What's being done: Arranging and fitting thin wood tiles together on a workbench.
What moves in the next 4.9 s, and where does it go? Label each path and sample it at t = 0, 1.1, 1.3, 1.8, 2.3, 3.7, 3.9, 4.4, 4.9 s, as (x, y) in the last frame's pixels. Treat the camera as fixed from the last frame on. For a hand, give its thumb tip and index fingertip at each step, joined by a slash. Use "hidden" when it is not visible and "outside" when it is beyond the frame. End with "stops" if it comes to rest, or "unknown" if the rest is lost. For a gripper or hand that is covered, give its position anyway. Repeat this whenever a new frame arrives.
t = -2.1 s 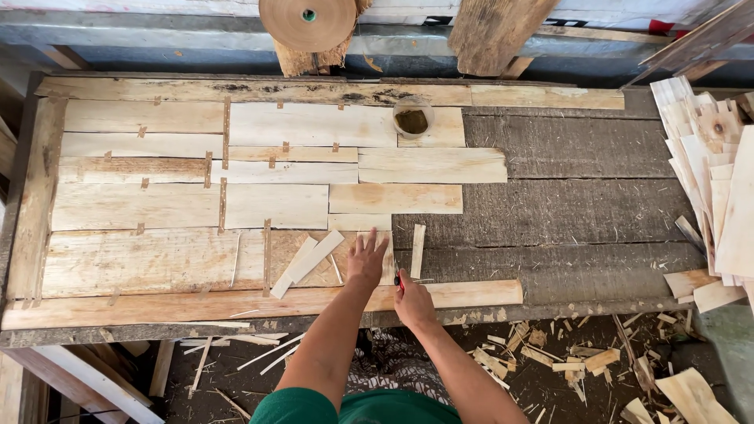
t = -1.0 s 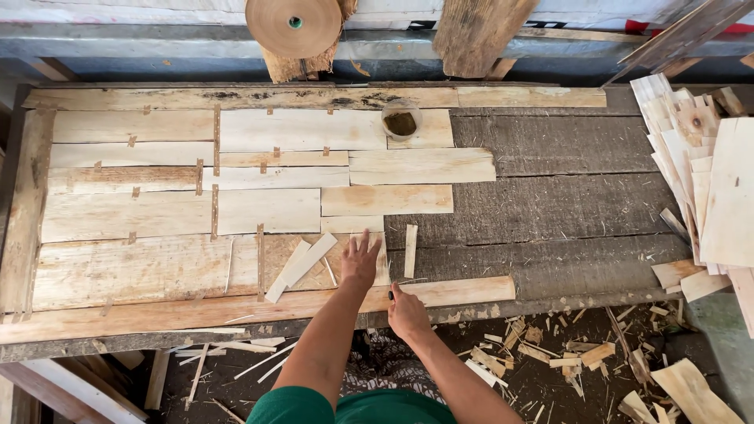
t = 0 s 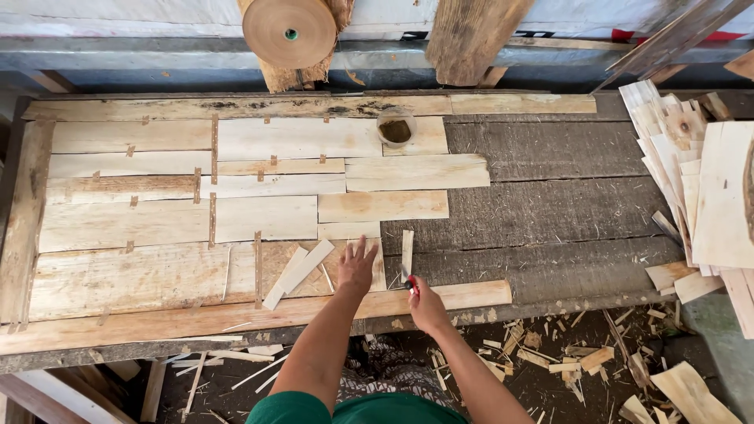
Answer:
red utility knife: (409, 283) (406, 244) (410, 257) (425, 309) (501, 288) (561, 264) (559, 265) (677, 240) outside
short narrow veneer strip: (406, 252) (404, 236) (401, 261) hidden hidden hidden hidden hidden hidden
left hand: (363, 272)/(375, 244) (358, 270)/(374, 240) (360, 269)/(375, 240) (367, 275)/(374, 243) (399, 266)/(387, 240) (515, 260)/(503, 233) (526, 260)/(517, 234) (587, 240)/(579, 232) (627, 237)/(614, 234)
right hand: (412, 293)/(413, 280) (398, 257)/(411, 248) (403, 269)/(409, 261) (416, 319)/(421, 314) (497, 291)/(494, 288) (563, 272)/(566, 268) (563, 274)/(567, 274) (676, 237)/(679, 238) (750, 232)/outside

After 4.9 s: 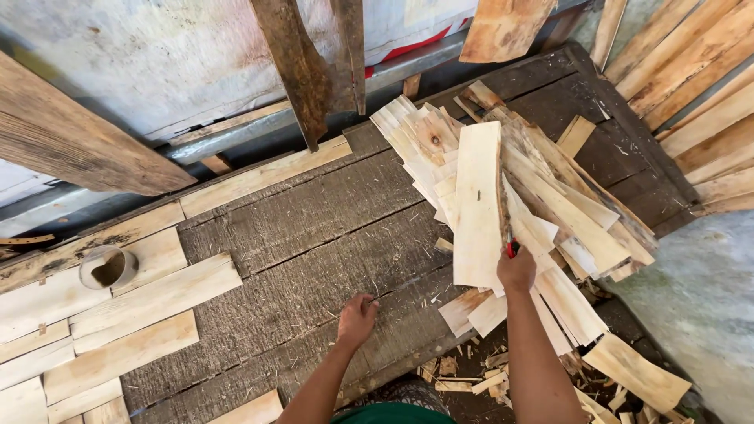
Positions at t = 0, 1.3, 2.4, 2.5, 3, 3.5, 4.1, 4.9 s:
red utility knife: (512, 247) (343, 287) (333, 272) (329, 272) (317, 261) (324, 263) (403, 263) (467, 213)
long veneer sheet with bark edge: (479, 206) (319, 306) (298, 293) (299, 292) (296, 296) (303, 286) (376, 282) (438, 239)
left hand: (376, 303)/(370, 299) (246, 288)/(246, 285) (274, 276)/(272, 257) (277, 279)/(274, 260) (293, 285)/(283, 256) (290, 272)/(275, 254) (346, 278)/(325, 262) (408, 224)/(407, 220)
right hand: (503, 249)/(512, 249) (336, 290)/(340, 280) (323, 273)/(327, 275) (320, 274)/(325, 274) (311, 267)/(317, 258) (318, 276)/(325, 267) (396, 272)/(400, 267) (466, 218)/(468, 212)

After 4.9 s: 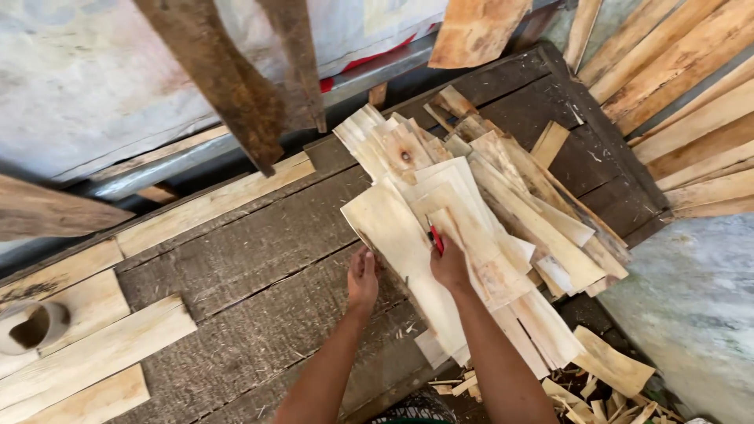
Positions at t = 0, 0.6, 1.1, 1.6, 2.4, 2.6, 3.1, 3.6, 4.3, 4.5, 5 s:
red utility knife: (436, 239) (517, 207) (488, 219) (388, 251) (314, 257) (282, 274) (275, 315) (280, 308) (256, 256) (242, 256) (234, 251)
long veneer sheet with bark edge: (406, 265) (517, 208) (517, 211) (517, 211) (517, 211) (517, 211) (517, 211) (517, 211) (517, 211) hidden hidden
wide pale veneer sheet: (454, 188) (454, 188) (448, 207) (359, 261) (284, 275) (270, 307) (222, 322) (222, 317) (205, 270) (192, 273) (183, 274)
small stack of stained veneer pieces: (483, 259) (456, 265) (454, 270) (380, 310) (349, 317) stops
left hand: (371, 255)/(371, 248) (450, 248)/(426, 245) (444, 250)/(432, 246) (356, 301)/(346, 294) (246, 323)/(238, 318) (234, 328)/(247, 322) (179, 358)/(192, 354) (185, 358)/(194, 358) (107, 339)/(94, 328) (119, 329)/(106, 318) (123, 329)/(107, 319)
right hand: (434, 246)/(437, 237) (511, 210)/(511, 207) (486, 224)/(489, 212) (386, 261)/(388, 250) (311, 264)/(310, 249) (278, 280)/(279, 270) (262, 320)/(269, 319) (266, 314)/(273, 313) (243, 265)/(249, 264) (230, 264)/(235, 261) (225, 261)/(230, 262)

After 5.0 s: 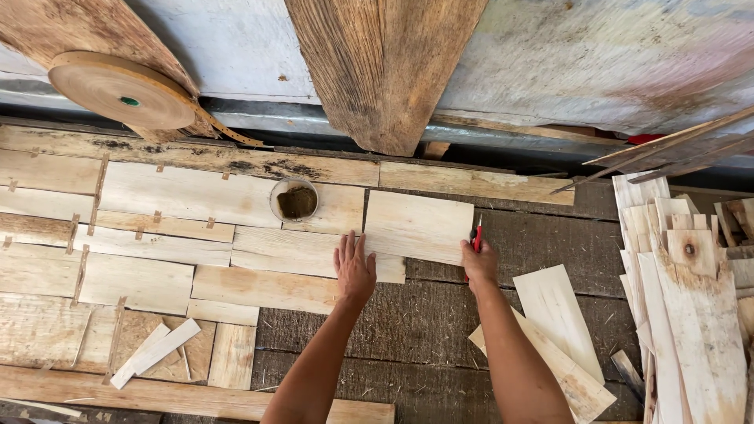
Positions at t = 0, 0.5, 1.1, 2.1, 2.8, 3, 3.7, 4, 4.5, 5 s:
red utility knife: (477, 238) (476, 235) (472, 233) (481, 237) (484, 238) (457, 233) (389, 235) (383, 240) stops
left hand: (372, 252)/(360, 234) (372, 254)/(359, 234) (374, 253)/(360, 232) (358, 243)/(353, 226) (374, 245)/(369, 222) stops
right hand: (463, 241)/(465, 244) (461, 237)/(466, 236) (461, 237)/(466, 234) (467, 240)/(472, 235) (472, 240)/(474, 239) (452, 234)/(457, 232) (394, 243)/(385, 230) (396, 245)/(378, 234) stops

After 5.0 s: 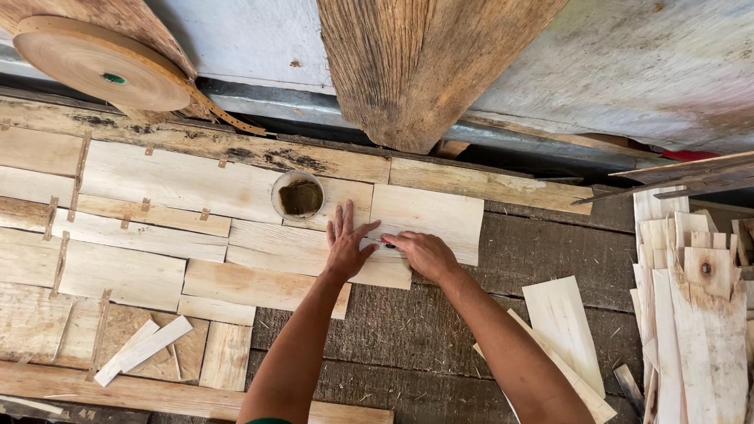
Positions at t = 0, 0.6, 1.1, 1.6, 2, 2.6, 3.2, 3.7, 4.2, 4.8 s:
red utility knife: (390, 243) (388, 242) (386, 243) (387, 242) (393, 242) (406, 245) (422, 247) (423, 246) (424, 248) (440, 249)
right hand: (409, 249)/(384, 238) (405, 247)/(382, 236) (410, 247)/(380, 239) (414, 247)/(381, 235) (422, 245)/(387, 236) (430, 250)/(399, 238) (451, 250)/(417, 239) (451, 248)/(418, 241) (453, 249)/(419, 239) (471, 254)/(435, 241)

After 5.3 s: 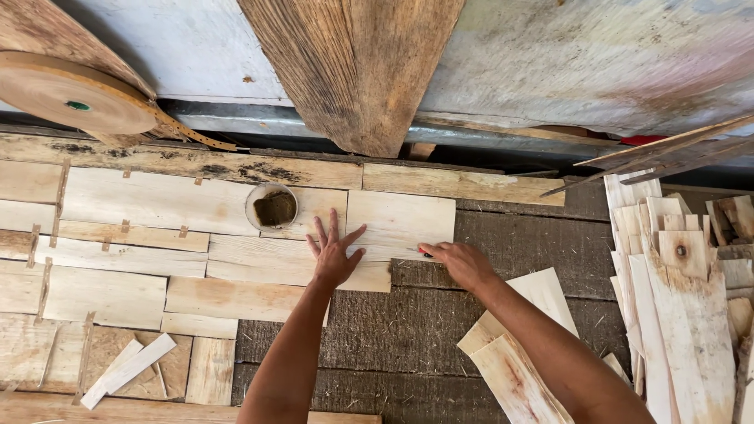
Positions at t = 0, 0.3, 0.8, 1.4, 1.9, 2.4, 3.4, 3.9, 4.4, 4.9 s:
red utility knife: (425, 252) (432, 252) (441, 252) (448, 252) (465, 252) (465, 256) (440, 264) (446, 319) (437, 355) outside
long thin veneer offcut: hidden hidden hidden hidden (406, 255) (406, 255) (397, 261) (396, 317) (385, 356) outside
left hand: (365, 253)/(365, 230) (365, 253)/(364, 230) (365, 254)/(364, 230) (366, 254)/(364, 231) (366, 254)/(366, 231) (365, 255)/(364, 230) (369, 262)/(363, 231) (358, 248)/(365, 228) (351, 266)/(354, 250) (364, 367)/(365, 353)
right hand: (455, 251)/(421, 243) (457, 252)/(426, 246) (470, 251)/(434, 243) (482, 252)/(443, 243) (502, 254)/(461, 244) (491, 267)/(467, 248) (443, 274)/(449, 264) (443, 330)/(451, 321) (435, 367)/(444, 356) outside

